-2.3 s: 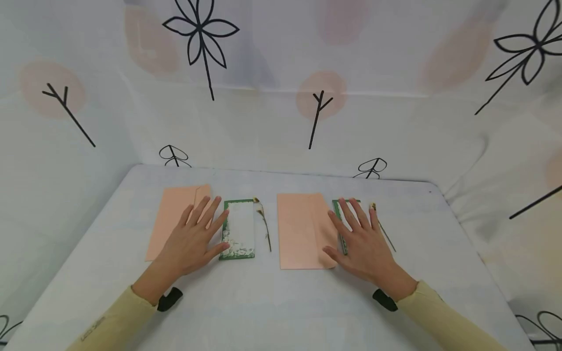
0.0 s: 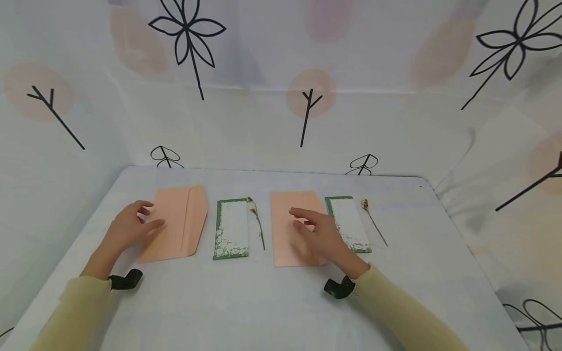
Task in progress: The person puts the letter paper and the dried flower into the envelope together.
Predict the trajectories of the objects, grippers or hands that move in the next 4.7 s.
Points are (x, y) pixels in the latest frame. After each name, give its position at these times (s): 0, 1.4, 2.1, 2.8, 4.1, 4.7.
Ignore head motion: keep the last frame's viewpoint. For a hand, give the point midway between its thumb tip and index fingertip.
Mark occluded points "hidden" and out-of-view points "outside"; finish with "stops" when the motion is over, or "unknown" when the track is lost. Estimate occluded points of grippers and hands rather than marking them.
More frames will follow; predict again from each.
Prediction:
left hand: (165, 214) (197, 225) stops
right hand: (300, 218) (234, 224) (206, 222) (200, 227) (199, 236) (198, 236)

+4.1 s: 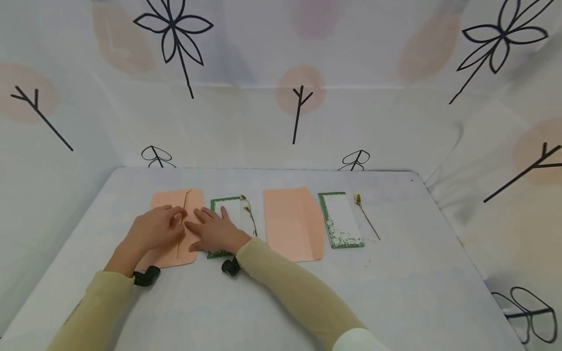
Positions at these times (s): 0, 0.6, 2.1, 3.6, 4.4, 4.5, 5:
right hand: (192, 237) (191, 236) (196, 236) (233, 222) stops

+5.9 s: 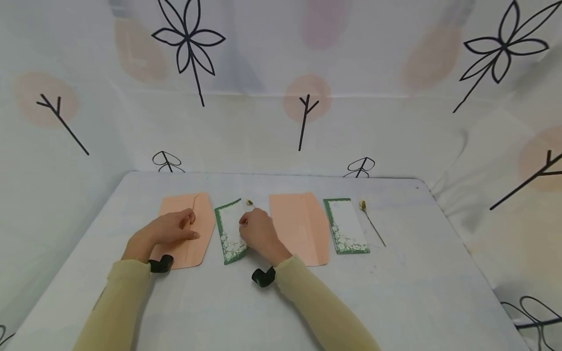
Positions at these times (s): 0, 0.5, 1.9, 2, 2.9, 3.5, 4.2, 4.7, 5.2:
green-bordered letter paper: (234, 230) (241, 229) (223, 218) (220, 219) (208, 226) (203, 229) stops
right hand: (249, 226) (251, 225) (240, 218) (236, 219) (224, 223) (217, 226) (213, 229) stops

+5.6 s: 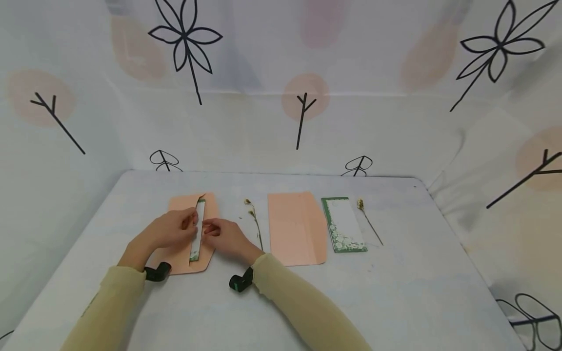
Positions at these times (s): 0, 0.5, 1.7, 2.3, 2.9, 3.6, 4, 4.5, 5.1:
right hand: (210, 231) (207, 230) (204, 231) (206, 231) (210, 231) (209, 231) (211, 230) (215, 230) (237, 217)

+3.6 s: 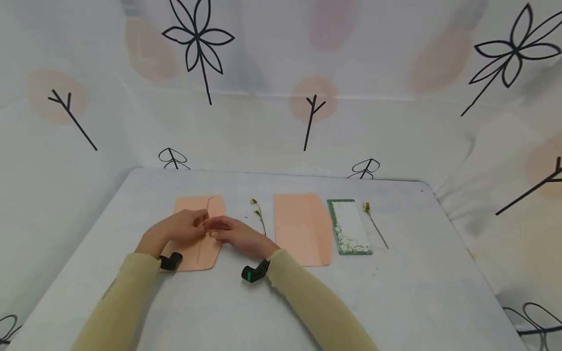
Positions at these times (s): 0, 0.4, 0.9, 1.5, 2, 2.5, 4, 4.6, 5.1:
right hand: (216, 230) (218, 229) (222, 230) (244, 218) (272, 211) (275, 219) (268, 223) (266, 221) (263, 221)

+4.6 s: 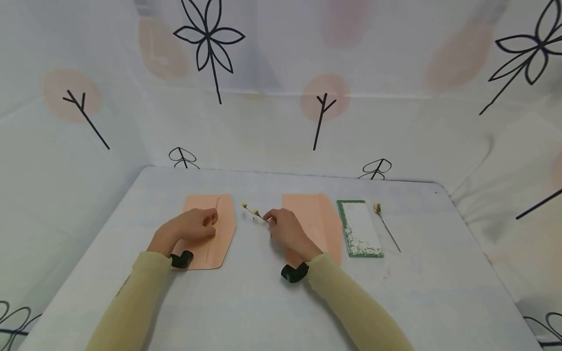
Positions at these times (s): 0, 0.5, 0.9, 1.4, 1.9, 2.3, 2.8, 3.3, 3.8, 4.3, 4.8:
dried flower with two buds: (267, 221) (265, 219) (261, 219) (246, 223) (228, 224) (219, 224) (216, 225) stops
right hand: (275, 221) (272, 222) (267, 222) (250, 226) (234, 225) (226, 225) (225, 225) (224, 225) (222, 226) stops

